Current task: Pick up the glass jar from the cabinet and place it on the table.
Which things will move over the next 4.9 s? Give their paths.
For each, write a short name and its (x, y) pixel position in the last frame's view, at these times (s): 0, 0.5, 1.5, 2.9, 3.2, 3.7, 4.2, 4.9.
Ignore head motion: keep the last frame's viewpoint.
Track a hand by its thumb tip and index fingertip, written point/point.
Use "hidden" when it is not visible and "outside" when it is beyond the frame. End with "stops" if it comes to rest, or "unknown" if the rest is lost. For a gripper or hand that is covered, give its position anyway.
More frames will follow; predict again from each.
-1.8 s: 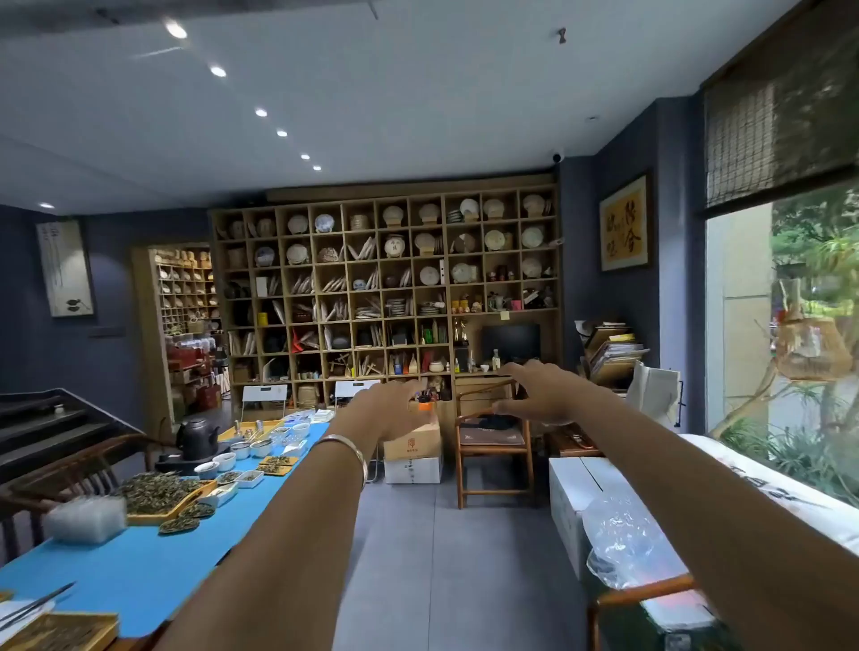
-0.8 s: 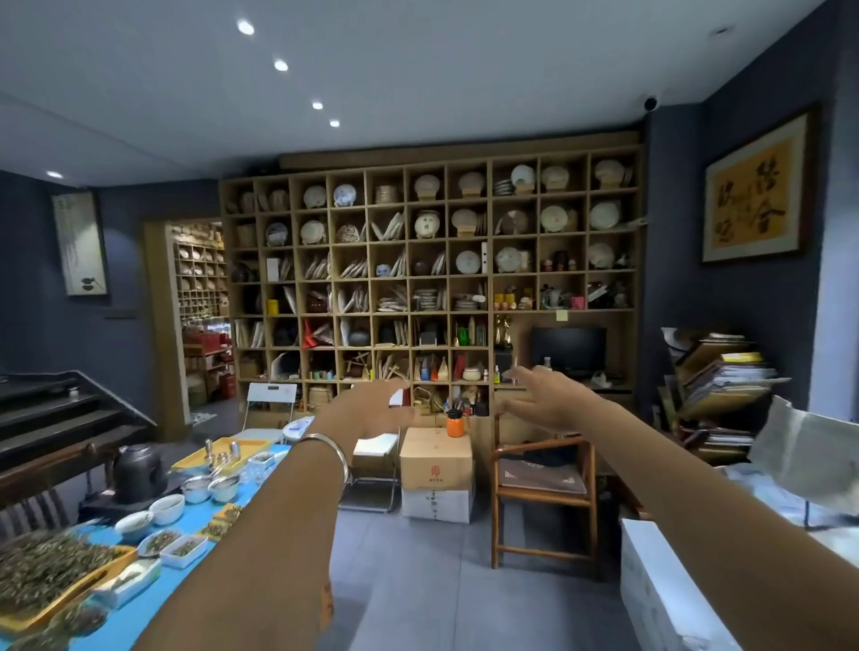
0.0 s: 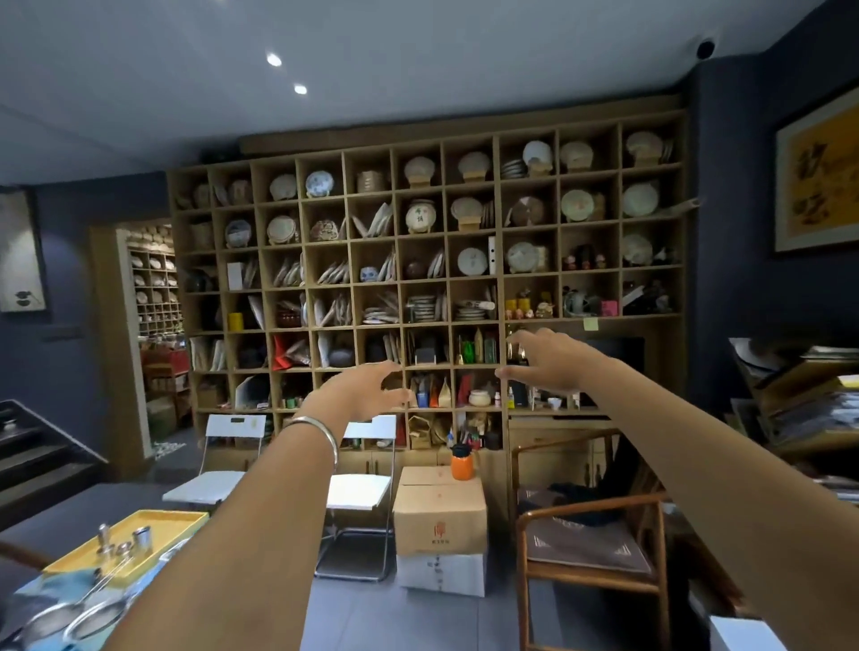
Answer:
left hand: (412, 393)/(401, 365) (426, 355)/(418, 339) (413, 334)/(411, 324) (414, 316)/(412, 309) (410, 316)/(407, 309) (414, 310)/(408, 309) (408, 310)/(405, 308) (417, 313)/(415, 308)
right hand: (492, 373)/(507, 338) (460, 346)/(468, 325) (436, 328)/(443, 317) (425, 312)/(430, 304) (420, 315)/(424, 306) (414, 316)/(420, 311) stops

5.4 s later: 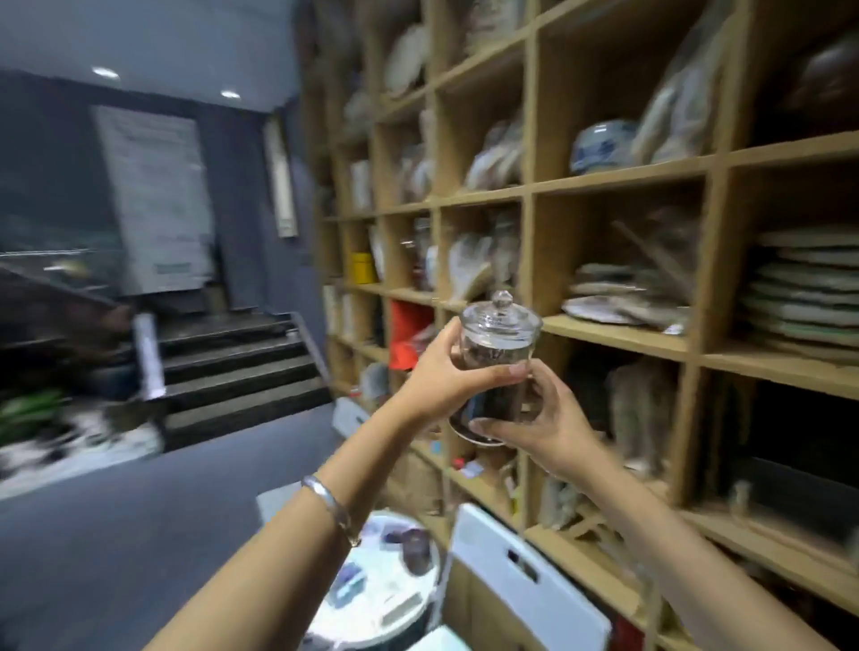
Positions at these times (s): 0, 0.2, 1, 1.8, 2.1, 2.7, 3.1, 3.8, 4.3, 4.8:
glass jar: (493, 385) (312, 433) hidden hidden hidden hidden hidden hidden hidden hidden
glass jar lid: (501, 319) (302, 363) hidden hidden hidden hidden hidden hidden hidden hidden
left hand: (516, 379)/(499, 327) (338, 423)/(316, 370) unknown
right hand: (477, 433)/(500, 383) (294, 494)/(320, 427) unknown

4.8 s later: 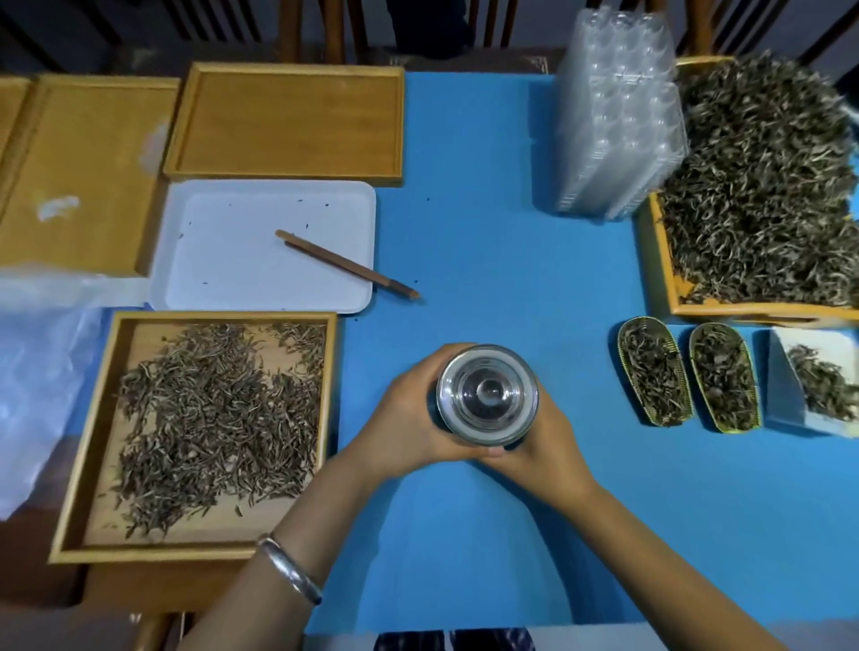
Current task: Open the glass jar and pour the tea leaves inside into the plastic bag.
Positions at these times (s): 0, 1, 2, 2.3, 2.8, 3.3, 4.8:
glass jar: (483, 405) (460, 402) (467, 403) (466, 406) (485, 403) (491, 402) (300, 426)
glass jar lid: (487, 393) (474, 400) (481, 400) (481, 404) (534, 371) (553, 340) (532, 356)
left hand: (505, 440)/(489, 345) (480, 431)/(475, 357) (478, 438)/(478, 354) (472, 433)/(482, 354) (503, 452)/(483, 359) (505, 452)/(484, 361) (338, 461)/(302, 342)
right hand: (457, 439)/(478, 368) (431, 427)/(472, 330) (447, 427)/(467, 352) (444, 423)/(474, 352) (531, 350)/(511, 325) (543, 332)/(533, 325) (255, 530)/(266, 342)

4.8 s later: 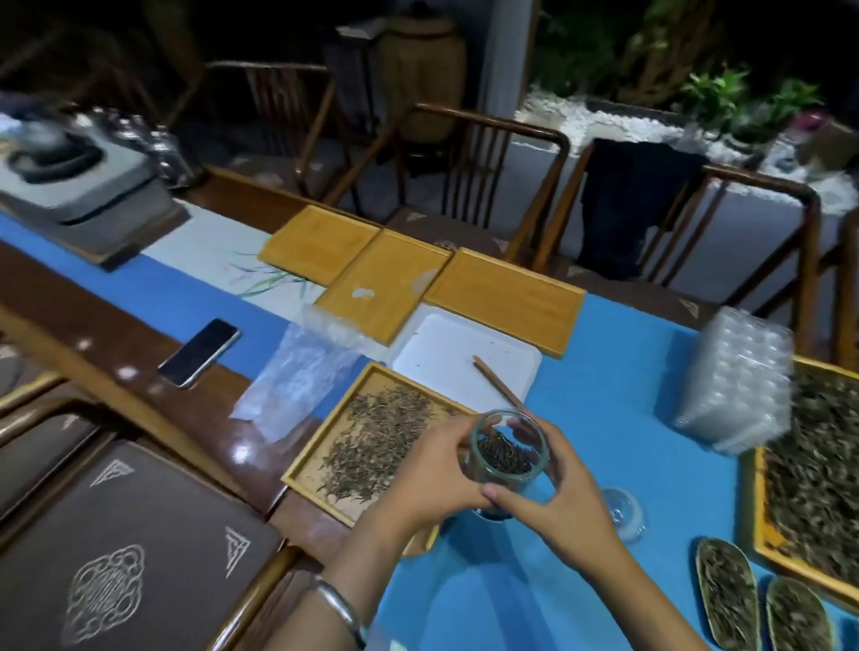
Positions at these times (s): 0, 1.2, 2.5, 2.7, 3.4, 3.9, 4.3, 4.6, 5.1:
glass jar: (503, 460) (411, 355) (798, 613) outside outside (749, 610) (662, 585) (653, 574) (660, 577)
translucent plastic bag: (302, 373) (295, 373) (550, 556) (556, 582) (640, 590) (606, 590) (576, 570) (577, 570) (584, 578)
left hand: (504, 491)/(514, 424) (341, 338)/(325, 313) (624, 634)/(617, 603) (656, 600)/(615, 564) (625, 545)/(613, 562) (591, 522)/(573, 537) (572, 503)/(553, 518) (579, 502)/(558, 518) (585, 508)/(569, 526)
right hand: (483, 490)/(509, 417) (393, 374)/(429, 332) (751, 615)/(807, 553) outside/(847, 602) outside/(831, 601) (689, 629)/(719, 518) (610, 616)/(634, 517) (613, 611)/(635, 532) (626, 618)/(645, 539)

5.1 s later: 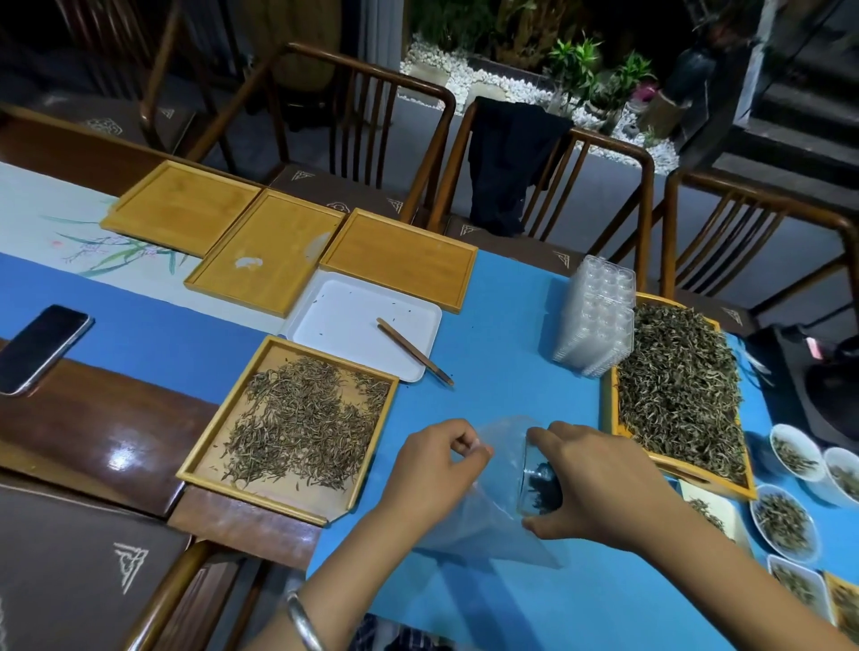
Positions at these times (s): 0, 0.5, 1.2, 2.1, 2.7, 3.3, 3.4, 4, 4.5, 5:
glass jar: (548, 483) (547, 482) (553, 479) (549, 479) (535, 469) (546, 468) (549, 477) (585, 491) (543, 521) (523, 511)
translucent plastic bag: (490, 499) (487, 508) (472, 507) (468, 508) (460, 502) (463, 507) (464, 507) (478, 488) (472, 481) (469, 478)
left hand: (487, 441)/(475, 459) (494, 443)/(483, 462) (484, 448)/(475, 467) (470, 445)/(465, 468) (453, 444)/(450, 465) (460, 450)/(453, 472) (456, 452)/(450, 474) (450, 449)/(449, 470) (431, 447)/(429, 469) (432, 450)/(428, 469)
right hand: (524, 522)/(535, 456) (537, 517)/(539, 460) (534, 507)/(520, 450) (529, 518)/(513, 453) (512, 507)/(503, 446) (521, 508)/(519, 446) (519, 519)/(521, 452) (566, 547)/(589, 438) (532, 549)/(563, 489) (517, 544)/(548, 478)

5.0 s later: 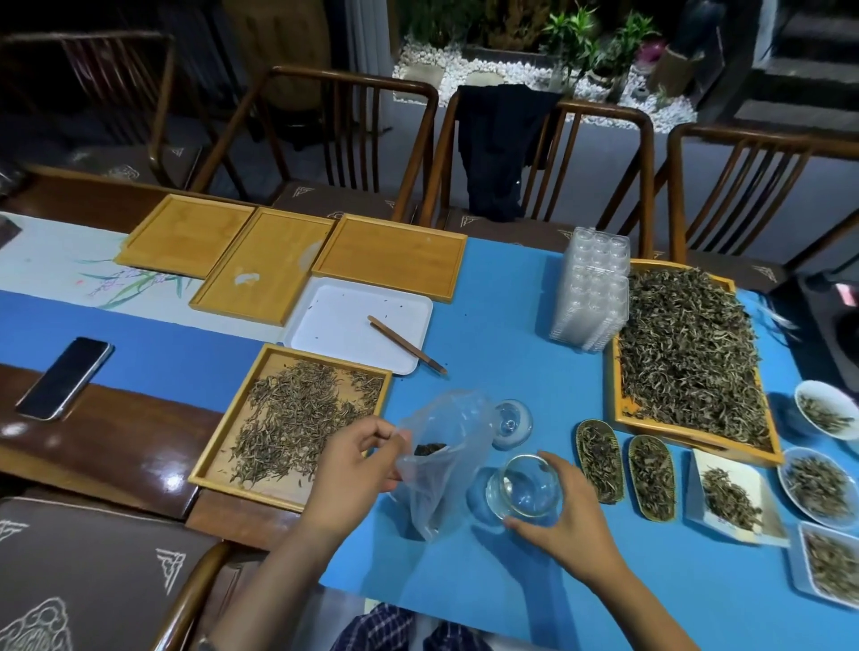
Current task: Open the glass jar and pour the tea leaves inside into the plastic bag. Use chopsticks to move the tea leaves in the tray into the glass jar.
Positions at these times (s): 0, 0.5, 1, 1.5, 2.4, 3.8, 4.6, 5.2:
translucent plastic bag: (443, 459) (425, 442) (405, 384) (204, 357) (195, 346) (182, 343) stops
square wooden tray of tea leaves: (295, 425) (295, 425) (295, 425) (295, 425) (295, 425) (281, 418) (272, 324) (221, 323)
left hand: (403, 434)/(401, 453) (389, 423)/(399, 435) (420, 432)/(407, 376) (203, 372)/(219, 351) (177, 384)/(170, 367) (225, 442)/(233, 423) (239, 317)/(238, 291) (169, 331)/(164, 315)
right hand: (505, 522)/(537, 455) (434, 448)/(434, 424) (415, 361)/(411, 343) (224, 354)/(218, 343) (201, 351)/(216, 354) (361, 444)/(368, 440) (392, 353)/(401, 345) (389, 349)/(406, 333)

